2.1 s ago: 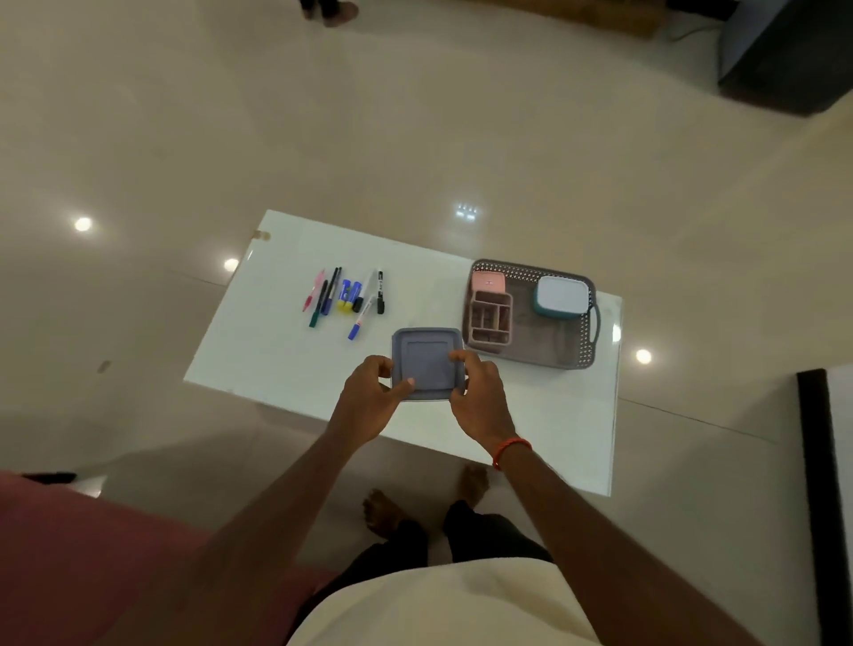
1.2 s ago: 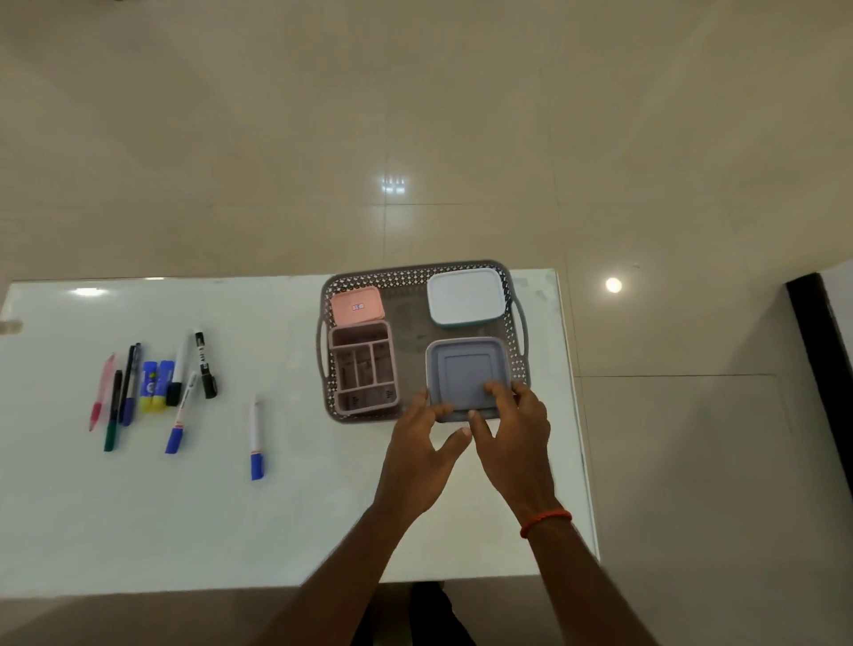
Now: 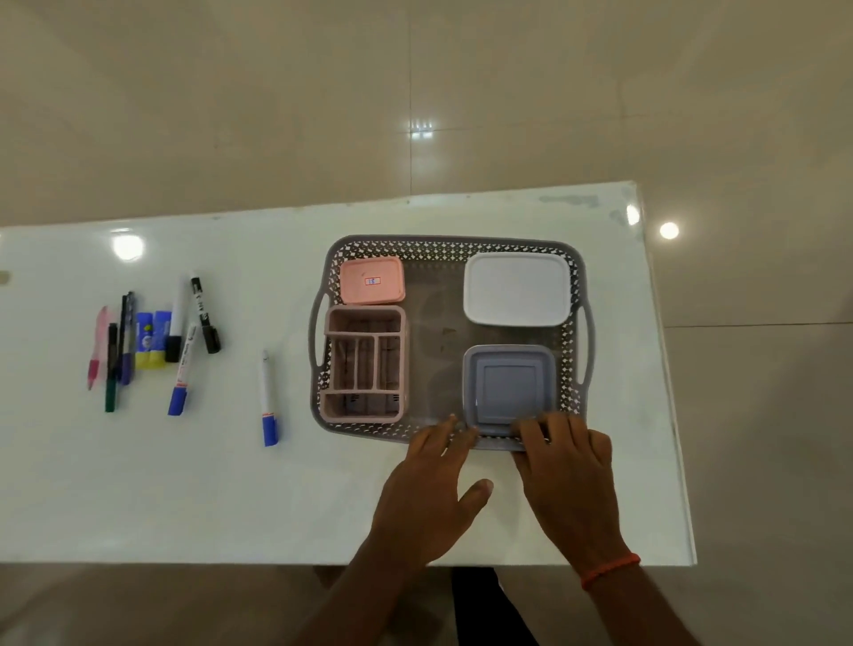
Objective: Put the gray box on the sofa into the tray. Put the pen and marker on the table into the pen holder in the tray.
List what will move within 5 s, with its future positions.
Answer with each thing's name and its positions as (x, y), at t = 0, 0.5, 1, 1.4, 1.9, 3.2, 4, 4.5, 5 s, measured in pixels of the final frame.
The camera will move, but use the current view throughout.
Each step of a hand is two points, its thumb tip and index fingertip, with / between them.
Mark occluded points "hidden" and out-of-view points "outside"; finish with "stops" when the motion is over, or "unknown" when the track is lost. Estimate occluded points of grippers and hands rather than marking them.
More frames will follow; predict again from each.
gray square box: (510, 388) (513, 475) (533, 495) stops
gray perforated tray: (449, 341) (453, 432) (477, 452) stops
blue-capped white marker: (183, 372) (183, 372) (183, 372) (183, 372) (183, 372) (194, 593) (320, 589) (375, 557) (375, 569)
blue-capped white marker: (268, 398) (268, 398) (268, 398) (268, 398) (268, 398) (252, 637) (352, 616) (399, 569) outside
left hand: (493, 474)/(476, 418) (484, 614)/(480, 535) (341, 617)/(359, 556) (214, 523)/(227, 464) (201, 431)/(187, 391) (184, 620)/(166, 616) (311, 582)/(286, 567) (385, 557)/(370, 528) (309, 586)/(284, 527)
right hand: (521, 448)/(530, 436) (546, 567)/(544, 537) (379, 574)/(405, 547) (247, 507)/(239, 476) (220, 447)/(244, 411) (210, 636)/(214, 620) (353, 582)/(349, 572) (396, 556)/(387, 524) (271, 634)/(275, 594)

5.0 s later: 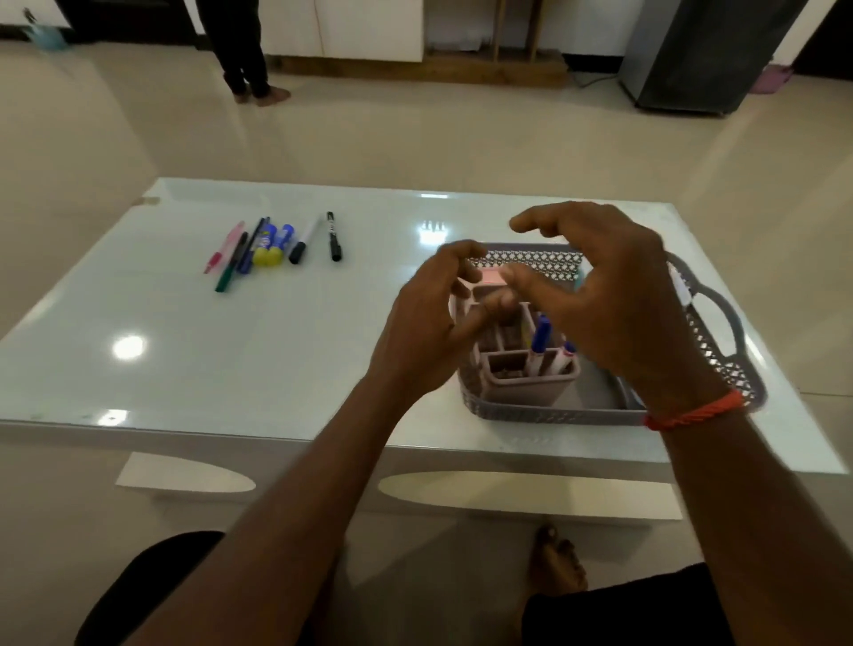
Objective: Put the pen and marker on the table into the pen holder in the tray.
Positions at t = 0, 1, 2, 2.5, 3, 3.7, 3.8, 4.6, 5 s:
black-capped white marker: (305, 240) (305, 240) (363, 319) (492, 314) (499, 340) (494, 353) stops
black-capped printed marker: (333, 237) (333, 237) (442, 351) (544, 300) (543, 299) (519, 357) stops
left hand: (510, 293)/(482, 252) (319, 281)/(304, 247) (341, 287)/(340, 275) (466, 263)/(464, 249) (502, 290)/(497, 281) (497, 311)/(490, 297) (476, 290)/(465, 290) (278, 252)/(265, 242) (270, 245)/(265, 234)
right hand: (506, 268)/(519, 223) (326, 292)/(321, 253) (443, 324)/(442, 301) (569, 252)/(575, 220) (581, 241)/(589, 208) (499, 319)/(493, 300) (481, 293)/(477, 281) (286, 299)/(290, 262) (280, 265)/(273, 241)

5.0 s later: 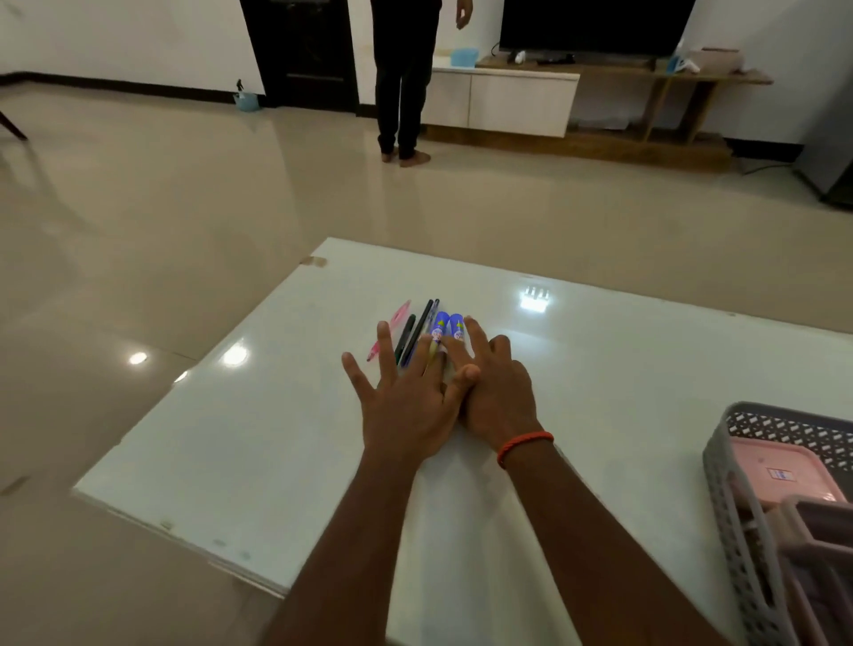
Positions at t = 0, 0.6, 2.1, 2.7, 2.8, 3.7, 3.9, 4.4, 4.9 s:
blue and yellow glue stick: (439, 330) (452, 358) outside outside stops
blue and yellow glue stick: (457, 329) (530, 442) outside outside stops
green pen: (404, 338) (404, 338) (404, 338) (404, 338) (404, 338) (404, 338) (404, 338) (400, 360) (404, 382)
blue-capped pen: (425, 328) (425, 328) (425, 328) (425, 328) (425, 328) (425, 328) (425, 328) (435, 351) (512, 412)
left hand: (468, 362)/(444, 332) (482, 390)/(455, 404) outside outside outside/(822, 495) (430, 416)/(394, 364) (414, 407)/(393, 359) (403, 404)/(388, 394) (399, 401)/(385, 391)
right hand: (453, 370)/(447, 338) (558, 468)/(531, 445) outside outside outside (436, 418)/(434, 368) (419, 398)/(412, 347) (434, 382)/(447, 384) (547, 444)/(555, 418)

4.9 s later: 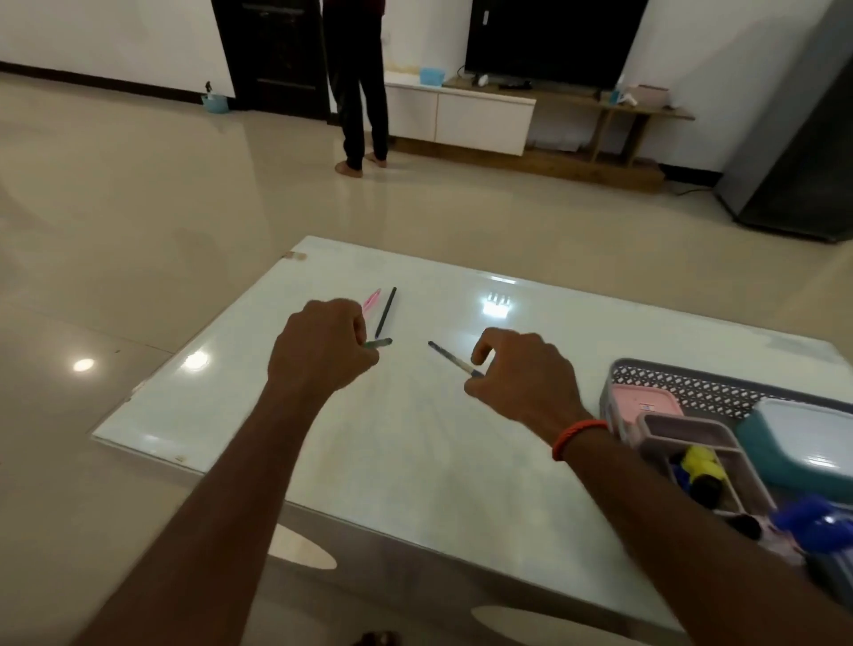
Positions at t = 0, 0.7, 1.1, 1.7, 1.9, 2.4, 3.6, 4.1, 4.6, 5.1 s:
green pen: (375, 344) (686, 348) (703, 385) (651, 416) stops
blue-capped pen: (456, 360) (808, 339) (778, 381) (739, 408) stops
slim black pen: (385, 312) (385, 312) (385, 312) (385, 312) (385, 312) (385, 312) (416, 325) (727, 327) (743, 385) (687, 416)
pink pen: (369, 305) (369, 305) (369, 305) (369, 305) (369, 305) (369, 305) (395, 313) (619, 331) (697, 379) (670, 419)
left hand: (372, 351)/(361, 343) (693, 316)/(685, 300) (724, 348)/(718, 325) (641, 346)/(625, 332) (534, 350)/(526, 355) (379, 355)/(358, 328) (383, 316)/(377, 313) (620, 305)/(604, 293) (705, 358)/(695, 343) (679, 437)/(661, 393)
right hand: (478, 376)/(484, 359) (847, 293)/(827, 291) (778, 338)/(765, 335) (716, 318)/(705, 315) (574, 329)/(573, 335) (401, 379)/(397, 358) (441, 328)/(429, 309) (775, 314)/(795, 275) (755, 362)/(764, 340) (710, 409)/(702, 385)

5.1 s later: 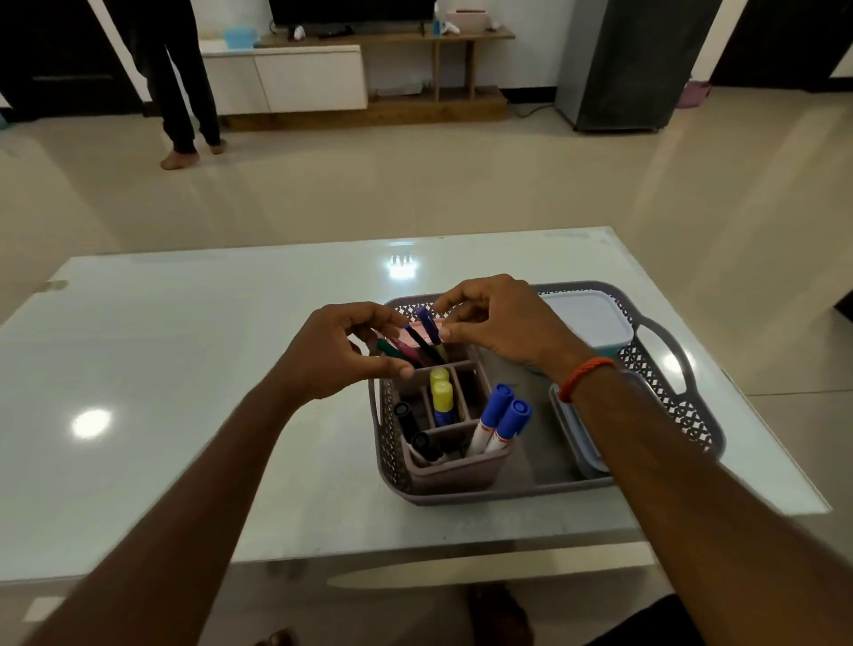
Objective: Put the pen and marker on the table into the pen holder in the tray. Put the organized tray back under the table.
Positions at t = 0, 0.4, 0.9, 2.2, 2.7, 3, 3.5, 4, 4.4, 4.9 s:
gray square box: (593, 429) (593, 429) (593, 429) (593, 429) (545, 411) (473, 390) (455, 380) (404, 347) (369, 198) outside
gray perforated tray: (536, 390) (536, 390) (536, 390) (537, 389) (480, 378) (419, 366) (407, 366) (374, 356) (357, 314) (311, 219)
blue-capped white marker: (489, 420) (489, 420) (489, 420) (489, 420) (416, 401) (343, 380) (325, 377) (278, 350) (200, 215) outside
blue-capped white marker: (508, 428) (508, 428) (508, 428) (508, 428) (429, 409) (354, 387) (336, 383) (286, 356) (207, 215) outside
black-capped white marker: (409, 430) (409, 430) (409, 430) (409, 430) (332, 409) (260, 386) (240, 381) (197, 354) (67, 187) outside
black-capped printed marker: (429, 449) (429, 449) (429, 449) (429, 449) (349, 428) (275, 405) (255, 401) (207, 369) (81, 204) hidden
blue and yellow glue stick: (440, 385) (440, 385) (440, 385) (440, 385) (379, 370) (315, 355) (298, 351) (256, 328) (181, 195) outside
blue and yellow glue stick: (444, 402) (444, 402) (444, 402) (444, 402) (379, 387) (313, 369) (295, 366) (253, 341) (171, 209) outside
green pen: (393, 353) (399, 334) hidden (413, 333) (358, 323) (296, 309) (278, 307) (233, 287) (157, 149) outside
blue-capped pen: (432, 333) (424, 328) (448, 312) (479, 334) (422, 324) (358, 310) (343, 308) (300, 288) (245, 159) outside
slim black pen: (424, 344) (430, 333) (437, 321) (475, 329) (418, 321) (353, 307) (338, 303) (295, 282) (238, 151) outside
pink pen: (409, 352) (416, 340) (423, 326) (464, 341) (409, 329) (345, 315) (329, 312) (286, 293) (227, 164) outside
left hand: (412, 368)/(404, 327) (419, 349)/(413, 327) (437, 350)/(430, 305) (388, 344)/(375, 388) (346, 340)/(332, 369) (288, 319)/(278, 356) (256, 307)/(254, 349) (218, 295)/(221, 329) (140, 169)/(115, 204) outside
right hand: (442, 330)/(437, 308) (429, 349)/(421, 331) (440, 333)/(443, 319) (632, 329)/(665, 315) (599, 330)/(603, 327) (531, 314)/(534, 326) (510, 299)/(519, 319) (466, 273)/(474, 290) (465, 167)/(477, 189) outside

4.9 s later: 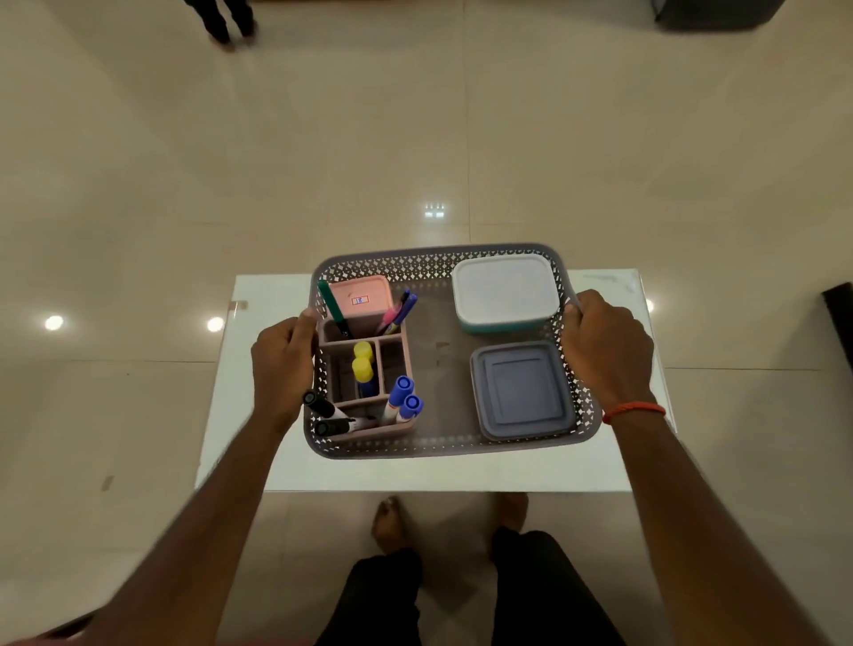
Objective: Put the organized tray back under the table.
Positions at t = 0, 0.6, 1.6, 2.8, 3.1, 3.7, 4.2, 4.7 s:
gray square box: (522, 390) (569, 538) outside outside outside outside outside outside
gray perforated tray: (448, 350) (466, 412) outside outside outside outside outside outside
blue-capped white marker: (396, 398) (392, 448) (733, 590) outside outside outside outside outside
blue-capped white marker: (409, 409) (403, 467) (730, 612) outside outside outside outside outside
black-capped white marker: (327, 409) (301, 440) (645, 542) outside outside outside outside outside
black-capped printed marker: (343, 426) (315, 467) (640, 566) outside outside outside outside outside
blue and yellow glue stick: (364, 357) (360, 389) (745, 524) outside outside outside outside outside
blue and yellow glue stick: (364, 376) (356, 413) (718, 540) outside outside outside outside outside
green pen: (335, 308) (337, 321) (783, 455) outside outside outside outside outside
blue-capped pen: (403, 313) (426, 345) (852, 514) outside outside outside outside outside
slim black pen: (399, 309) (422, 339) outside outside outside outside outside outside
pink pen: (389, 318) (406, 347) (825, 508) outside outside outside outside outside
left hand: (305, 309)/(308, 353) (308, 312)/(302, 367) (699, 400)/(656, 453) outside outside outside outside outside
right hand: (580, 302)/(584, 312) (662, 386)/(660, 421) outside outside outside outside outside outside

